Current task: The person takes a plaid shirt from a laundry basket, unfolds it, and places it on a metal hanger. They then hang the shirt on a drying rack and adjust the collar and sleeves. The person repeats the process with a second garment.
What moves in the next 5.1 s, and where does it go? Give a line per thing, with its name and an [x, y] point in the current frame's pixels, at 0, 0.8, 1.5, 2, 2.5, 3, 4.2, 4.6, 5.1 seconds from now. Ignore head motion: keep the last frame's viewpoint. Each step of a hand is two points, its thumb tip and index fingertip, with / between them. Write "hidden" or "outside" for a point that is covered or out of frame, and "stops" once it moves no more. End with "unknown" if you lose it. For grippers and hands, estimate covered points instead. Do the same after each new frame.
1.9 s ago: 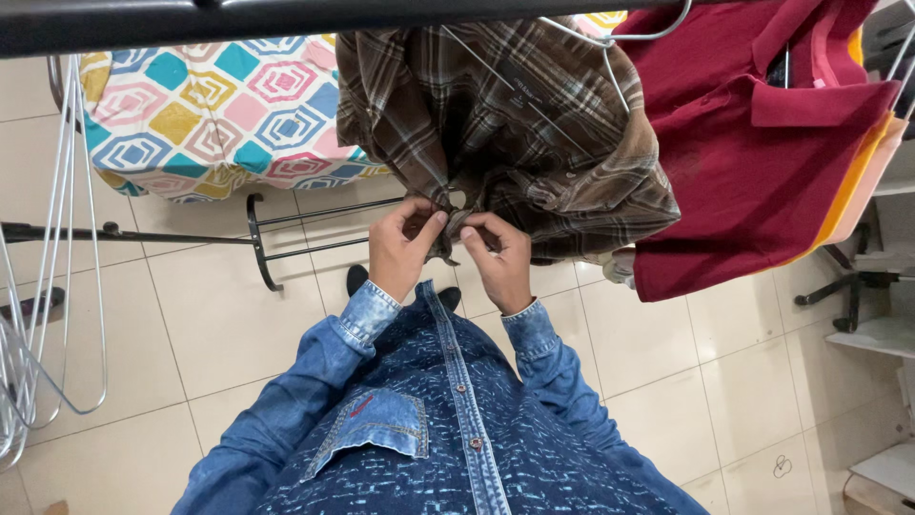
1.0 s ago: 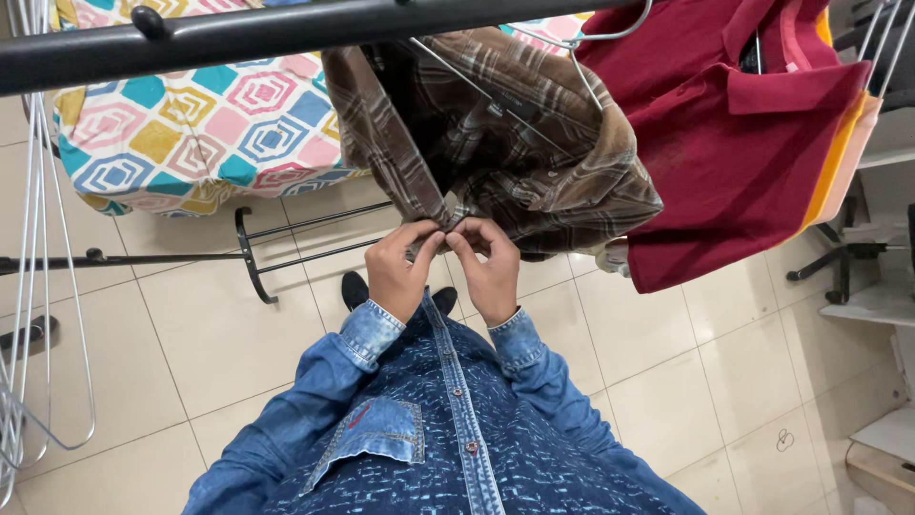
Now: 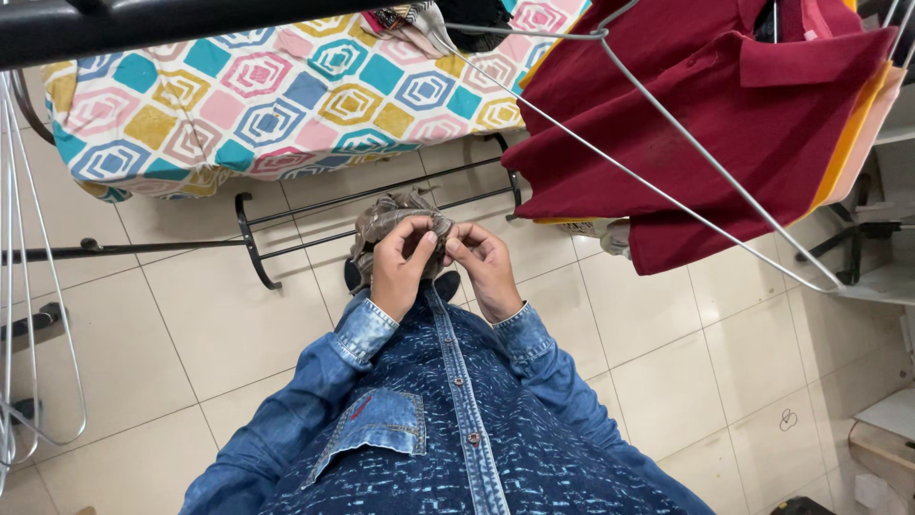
brown plaid shirt: [400, 229] [434, 221] [452, 257] [459, 228] [473, 200] [500, 216] [650, 180] [592, 167] [584, 175]
metal wire hanger: [643, 129] [643, 129] [643, 129] [643, 129] [643, 129] [643, 129] [504, 85] [513, 79] [533, 86]
left hand: [433, 236]/[436, 229] [447, 283]/[450, 277] [439, 203]/[406, 193] [409, 150]/[424, 170] [452, 232]/[455, 170] [489, 163]/[492, 136] [541, 148]/[561, 137] [549, 156]/[556, 146] [547, 144]/[534, 149]
right hand: [450, 242]/[447, 240] [468, 219]/[465, 219] [514, 267]/[495, 247] [524, 235]/[543, 213] [494, 204]/[505, 190] [556, 197]/[546, 210] [814, 153]/[783, 176] [660, 152]/[658, 136] [645, 127]/[677, 116]

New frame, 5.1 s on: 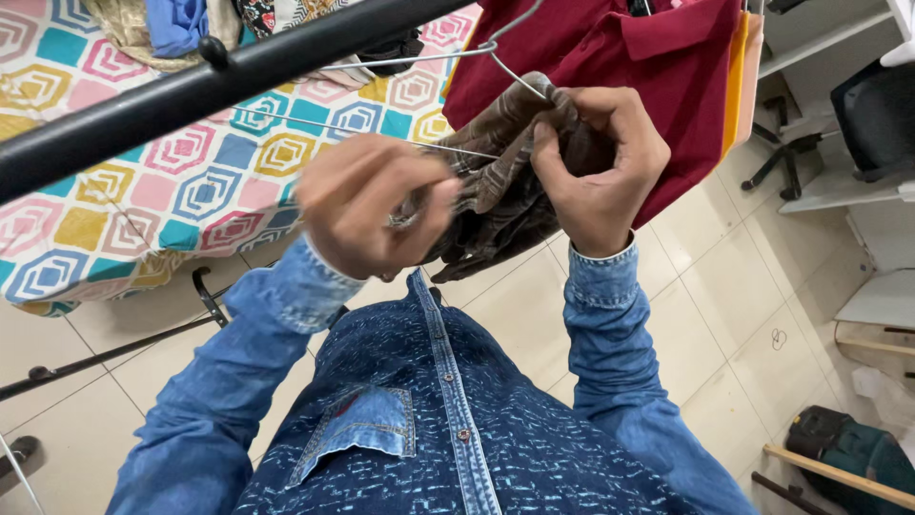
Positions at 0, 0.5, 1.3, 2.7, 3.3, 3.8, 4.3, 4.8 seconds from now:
brown plaid shirt: [500, 179] [469, 174] [446, 148] [371, 122] [368, 151] [394, 148] [359, 144] [383, 144]
metal wire hanger: [443, 100] [406, 91] [425, 103] [403, 64] [425, 71] [419, 96] [451, 65] [477, 44]
left hand: [444, 163]/[436, 169] [318, 28]/[306, 0] [433, 33]/[419, 30] unknown
right hand: [546, 121]/[569, 104] [501, 80]/[533, 80] [523, 93]/[548, 82] [532, 61]/[517, 12] [547, 63]/[534, 13] [487, 85]/[480, 45] [489, 105]/[481, 64] [493, 104]/[539, 66]

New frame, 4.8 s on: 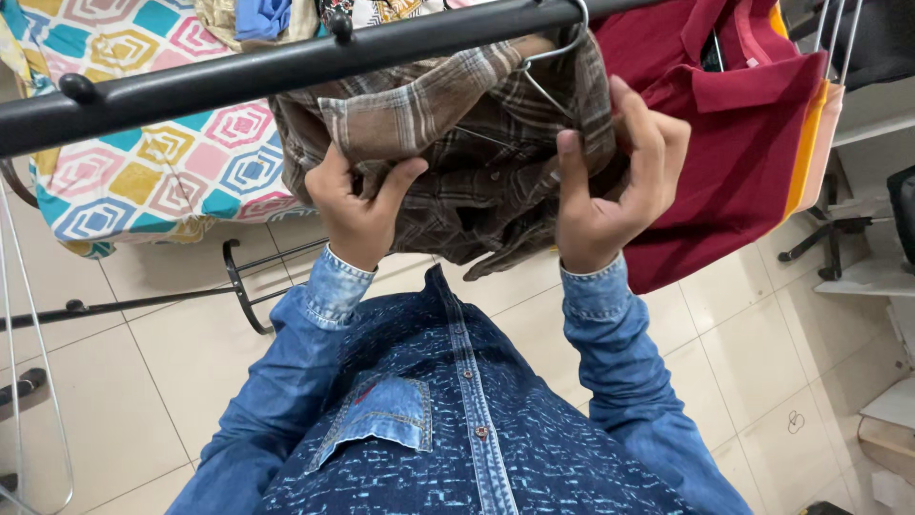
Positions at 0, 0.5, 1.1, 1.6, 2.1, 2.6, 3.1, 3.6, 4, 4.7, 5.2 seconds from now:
brown plaid shirt: [450, 150] [446, 141] [456, 140] [478, 145] [471, 158] [458, 145] [481, 158] [501, 175] [480, 170] [461, 154] [460, 156]
left hand: [421, 161]/[386, 131] [515, 204]/[512, 177] [410, 195]/[389, 180] [420, 202]/[408, 193] [389, 186]/[382, 172] [402, 170]/[394, 165] [419, 196]/[392, 160] [432, 232]/[415, 205] [432, 250]/[428, 238] [428, 240]/[422, 225] [436, 236]/[434, 230]
right hand: [561, 127]/[610, 98] [552, 149]/[573, 142] [506, 203]/[533, 199] [483, 248]/[515, 207] [471, 224]/[493, 204] [421, 219]/[431, 212] [450, 231]/[449, 229] [493, 255]/[486, 250] [473, 257]/[492, 245] [436, 238]/[443, 220] [442, 242]/[448, 235]

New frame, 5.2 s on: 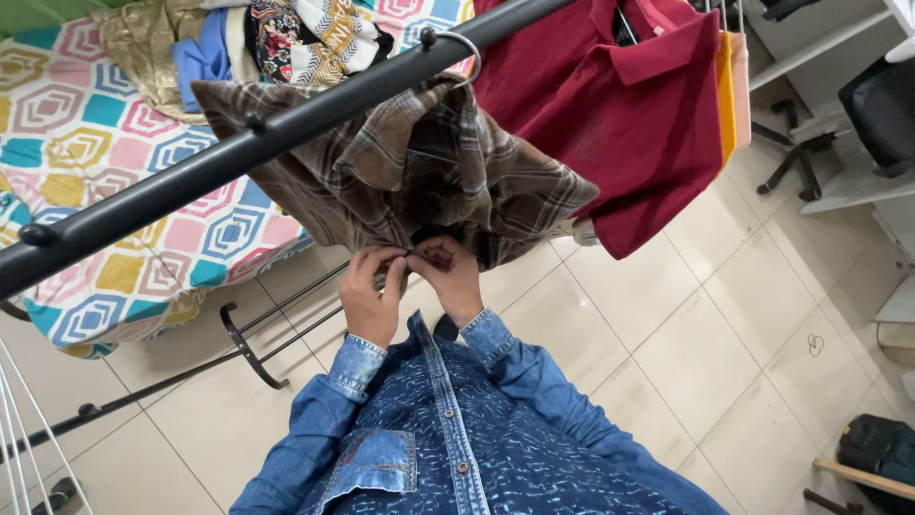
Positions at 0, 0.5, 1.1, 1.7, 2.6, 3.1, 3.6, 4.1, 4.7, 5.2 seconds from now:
brown plaid shirt: [407, 172] [385, 183] [398, 159] [397, 162] [408, 164] [429, 161] [429, 152] [428, 160] [421, 170] [417, 153]
left hand: [401, 260]/[398, 254] [362, 248]/[359, 249] [387, 246]/[381, 243] [386, 255]/[384, 246] [401, 264]/[397, 257] [366, 202]/[334, 192] [364, 183]/[346, 167] [379, 221]/[375, 221] [398, 245]/[390, 244] [393, 238]/[385, 240]
right hand: [412, 259]/[417, 250] [428, 256]/[432, 246] [404, 246]/[406, 231] [402, 252]/[411, 225] [416, 265]/[437, 231] [424, 261]/[425, 245] [406, 208]/[427, 200] [430, 227]/[434, 221] [428, 242]/[431, 227] [424, 240]/[425, 229]

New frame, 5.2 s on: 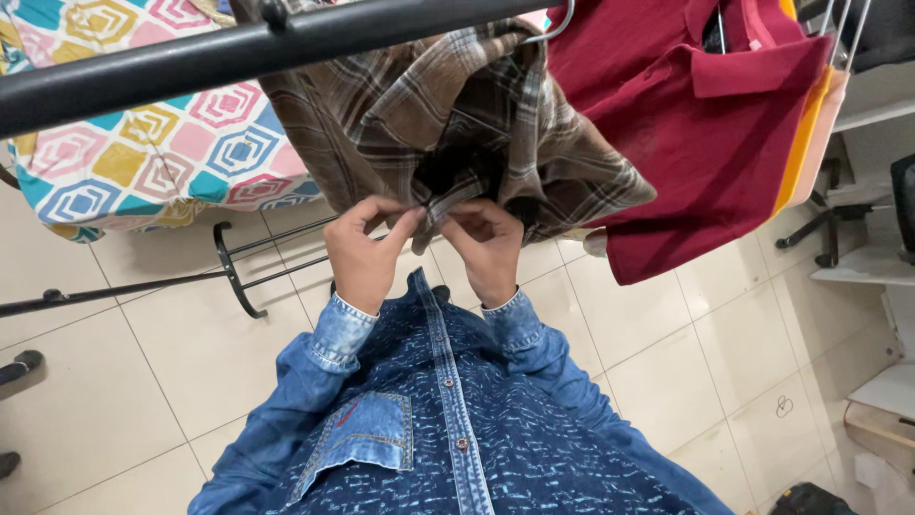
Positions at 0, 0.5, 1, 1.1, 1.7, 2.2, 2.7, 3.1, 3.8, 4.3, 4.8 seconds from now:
brown plaid shirt: [457, 129] [448, 134] [442, 135] [437, 137] [439, 118] [463, 142] [469, 147] [457, 145] [460, 143] [457, 146] [457, 154]
left hand: [414, 209]/[405, 210] [409, 209]/[397, 202] [399, 195]/[381, 176] [386, 171]/[367, 153] [396, 111]/[378, 89] [385, 171]/[379, 154] [402, 206]/[399, 197] [407, 211]/[401, 198] [390, 210]/[380, 198] [394, 216]/[385, 211] [397, 218]/[388, 208]
right hand: [443, 219]/[446, 208] [423, 203]/[427, 191] [427, 221]/[424, 207] [432, 218]/[427, 208] [415, 173]/[423, 162] [435, 195]/[443, 184] [422, 213]/[436, 194] [429, 217]/[439, 194] [427, 222]/[431, 202] [416, 218]/[428, 208] [411, 237]/[413, 220]

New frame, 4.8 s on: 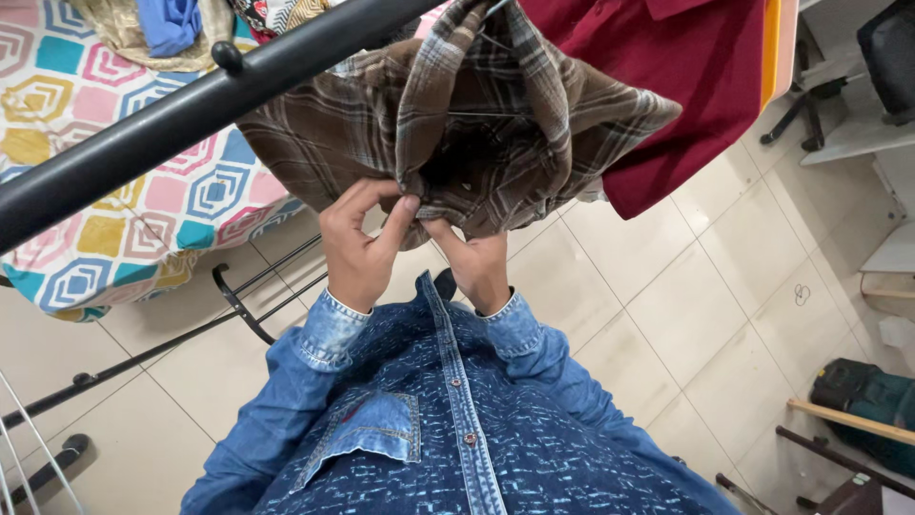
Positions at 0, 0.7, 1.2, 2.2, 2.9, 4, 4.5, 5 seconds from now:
brown plaid shirt: [457, 126] [466, 130] [432, 122] [452, 116] [459, 125] [450, 115] [401, 110] [412, 118]
left hand: [414, 204]/[403, 196] [410, 221]/[405, 207] [390, 207]/[375, 200] [397, 203]/[392, 192] [391, 107]/[339, 74] outside outside outside
right hand: [430, 220]/[427, 203] [448, 223]/[464, 204] [418, 213]/[410, 189] [429, 215]/[422, 193] [527, 173]/[544, 153] outside outside [479, 7]/[480, 22]

